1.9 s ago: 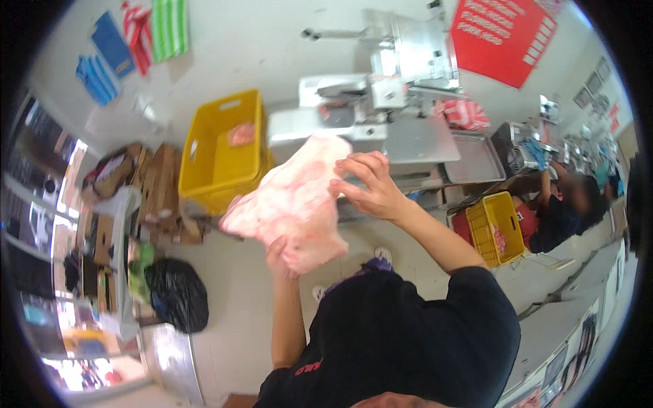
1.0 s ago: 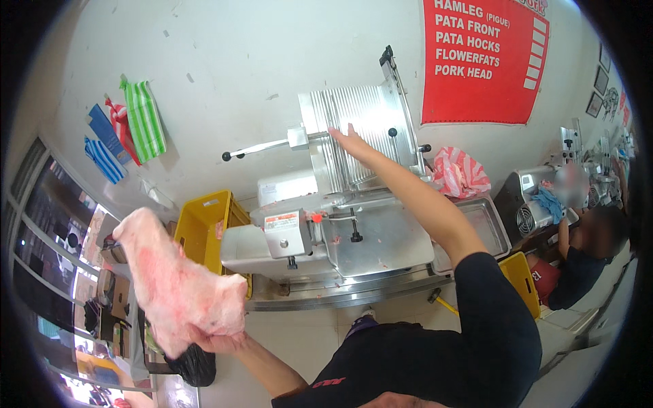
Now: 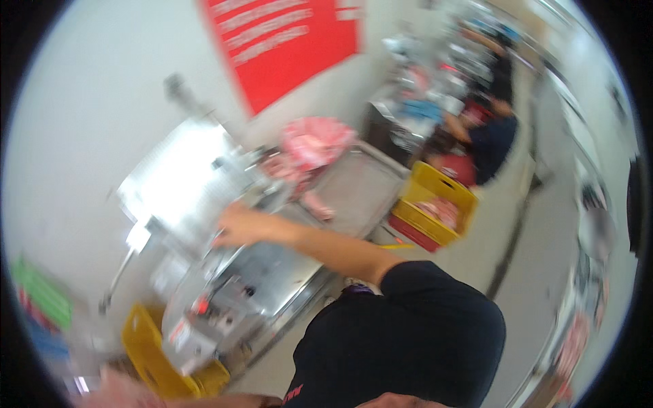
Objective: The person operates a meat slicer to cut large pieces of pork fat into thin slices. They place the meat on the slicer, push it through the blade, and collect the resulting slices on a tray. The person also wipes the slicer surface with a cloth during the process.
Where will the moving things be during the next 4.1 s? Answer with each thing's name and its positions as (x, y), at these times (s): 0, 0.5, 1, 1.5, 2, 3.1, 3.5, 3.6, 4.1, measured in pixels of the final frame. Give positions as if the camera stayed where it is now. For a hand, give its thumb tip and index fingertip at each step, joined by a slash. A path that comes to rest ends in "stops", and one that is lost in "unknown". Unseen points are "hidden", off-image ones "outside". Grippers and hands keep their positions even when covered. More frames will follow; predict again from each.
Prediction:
large piece of pork fat: (120, 391) (126, 372) (136, 347) (223, 181) (249, 149) (231, 170) stops
blue cloth: (420, 110) (420, 110) (420, 110) (420, 110) (420, 110) (418, 112) (427, 150) (414, 163) (269, 249)
ribbed metal slicer carriage: (184, 184) (186, 182) (187, 186) (182, 169) (182, 184) stops
metal slicer pusher plate with handle: (233, 233) (245, 215) (252, 216) (300, 168) (303, 164) (308, 152) stops
left hand: (138, 404)/outside (132, 398)/outside (192, 399)/(164, 386) (208, 196)/(198, 202) (260, 167)/(214, 157) (227, 217)/(199, 199) (190, 261)/(175, 254) (205, 260)/(195, 254) (286, 257)/(259, 221)
right hand: (218, 243)/(229, 233) (210, 244)/(223, 232) (265, 192)/(271, 204) (308, 132)/(315, 154) (301, 135)/(311, 151) (425, 117)/(439, 110) (437, 158)/(436, 153) (427, 169)/(423, 163) (283, 253)/(267, 234)

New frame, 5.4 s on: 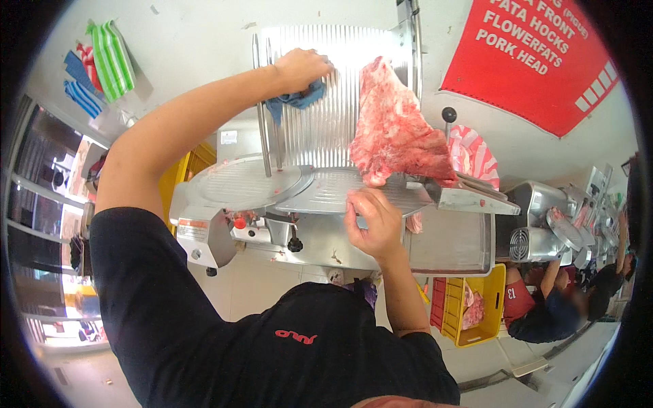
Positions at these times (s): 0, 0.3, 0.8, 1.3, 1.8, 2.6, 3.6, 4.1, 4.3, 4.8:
blue cloth: (296, 97) (281, 32) (220, 19) (324, 211) (508, 302) (540, 326) (542, 249) stops
left hand: (305, 85)/(320, 74) (282, 22)/(296, 9) outside (410, 148)/(416, 139) (526, 347)/(526, 340) (545, 336)/(556, 321) (405, 299)/(407, 286) (390, 288)/(391, 275) (376, 272)/(378, 264) (318, 214)/(316, 210)
right hand: (352, 205)/(351, 191) (344, 203)/(347, 186) (358, 197)/(357, 182) (392, 203)/(420, 151) (503, 282)/(524, 231) (538, 338)/(546, 312) (525, 238)/(537, 236) (507, 238)/(522, 231) (443, 225)/(454, 213) (384, 232)/(393, 219)

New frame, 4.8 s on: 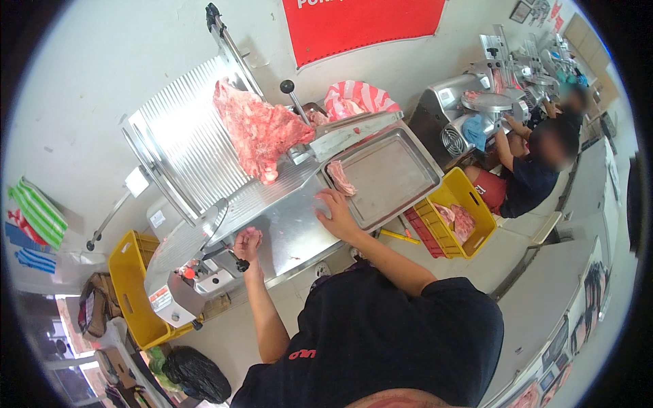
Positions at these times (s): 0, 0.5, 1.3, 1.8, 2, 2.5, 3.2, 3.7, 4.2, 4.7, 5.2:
large piece of pork fat: (257, 130) (257, 130) (257, 130) (257, 130) (257, 130) (257, 130) (257, 130) (240, 113) (211, 156) (215, 155) (226, 143)
left hand: (257, 232)/(254, 230) (303, 255)/(303, 251) (314, 255)/(314, 250) (333, 246)/(330, 238) (312, 263)/(307, 257) (331, 270)/(336, 251) (304, 129)/(290, 115) (286, 131)/(279, 126) (173, 169)/(165, 146) (217, 140)/(188, 130) (218, 140)/(195, 136)
right hand: (320, 212)/(320, 196) (323, 208)/(326, 197) (327, 207)/(330, 197) (361, 151)/(350, 158) (341, 161)/(336, 165) (370, 151)/(365, 149) (369, 105)/(367, 113) (367, 102)/(365, 114) (365, 105)/(364, 119) (360, 105)/(361, 118) (368, 103)/(366, 118)

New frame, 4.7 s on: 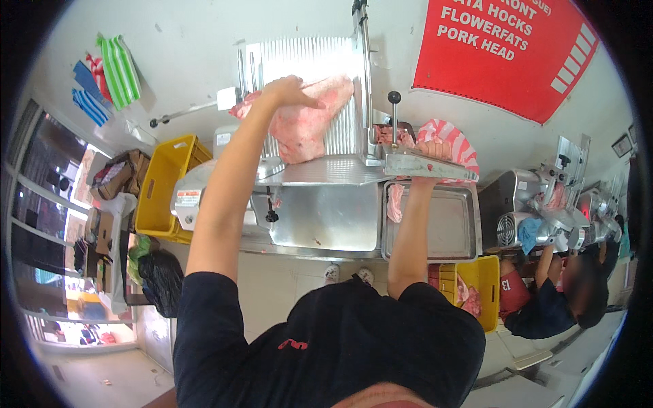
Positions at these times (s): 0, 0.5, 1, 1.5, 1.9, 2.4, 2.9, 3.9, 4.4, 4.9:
large piece of pork fat: (306, 117) (320, 113) (308, 120) (309, 121) (311, 120) (312, 122) (316, 112) (307, 119) (310, 119) (305, 120)
metal slicer pusher plate with handle: (428, 166) (428, 167) (417, 168) (402, 175) (396, 175) (390, 173) (393, 171) (403, 171) (387, 173) (340, 146)
left hand: (315, 106)/(295, 84) (316, 106)/(298, 92) (293, 130)/(283, 128) (291, 135)/(287, 130) (299, 131)/(291, 117) (318, 110)/(309, 97) (320, 105)/(324, 82) (279, 97)/(274, 92) (285, 126)/(285, 122) (188, 103)/(186, 93)
right hand: (448, 148)/(442, 160) (455, 151)/(447, 162) (459, 163)/(450, 172) (460, 158)/(446, 178) (454, 163)/(437, 179) (450, 155)/(434, 175) (452, 151)/(437, 173) (453, 154)/(442, 170) (447, 159)/(428, 178) (418, 135)/(392, 154)

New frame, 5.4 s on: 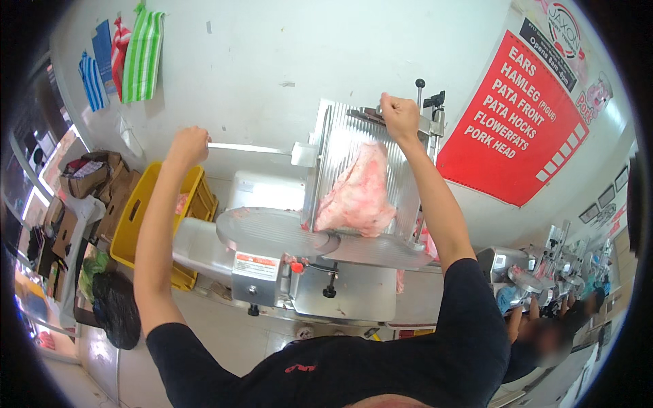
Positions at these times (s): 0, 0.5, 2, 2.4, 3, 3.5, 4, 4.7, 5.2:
metal slicer pusher plate with handle: (393, 119) (393, 138) (395, 145) stops
left hand: (202, 146)/(205, 148) (213, 153)/(216, 142) (173, 286)/(183, 283) (299, 318)/(303, 315) (342, 242)/(342, 238) (318, 229)/(319, 225) (308, 222)/(309, 218) (300, 220)/(303, 216) (300, 220)/(304, 216)
right hand: (386, 98)/(389, 113) (370, 117)/(374, 127) (449, 253)/(449, 246) (390, 265)/(385, 262) (386, 261)/(380, 258) (396, 279)/(388, 274) (381, 288)/(394, 277) (379, 289)/(391, 278) (379, 290)/(390, 279)

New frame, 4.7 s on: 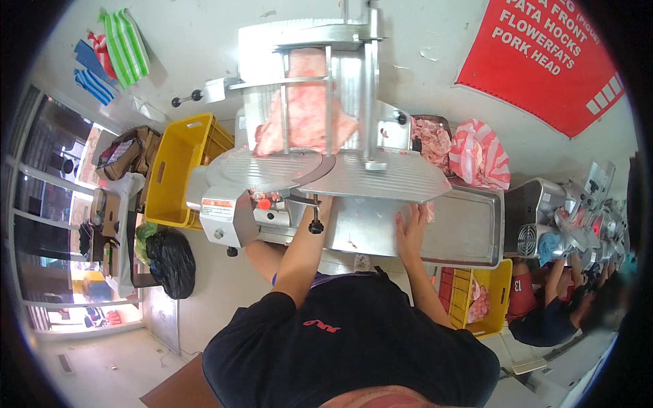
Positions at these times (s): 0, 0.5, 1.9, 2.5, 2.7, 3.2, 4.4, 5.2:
left hand: (304, 146)/(308, 141) (305, 145)/(309, 140) (308, 148)/(314, 143) (308, 149)/(315, 144) (310, 152)/(318, 146) (374, 201)/(378, 198) unknown
right hand: (400, 217)/(414, 205) (399, 218)/(412, 206) (402, 217)/(410, 208) (401, 216)/(409, 206) (401, 217)/(409, 207) (396, 214)/(386, 209) (405, 212)/(417, 197) (406, 209)/(416, 197)

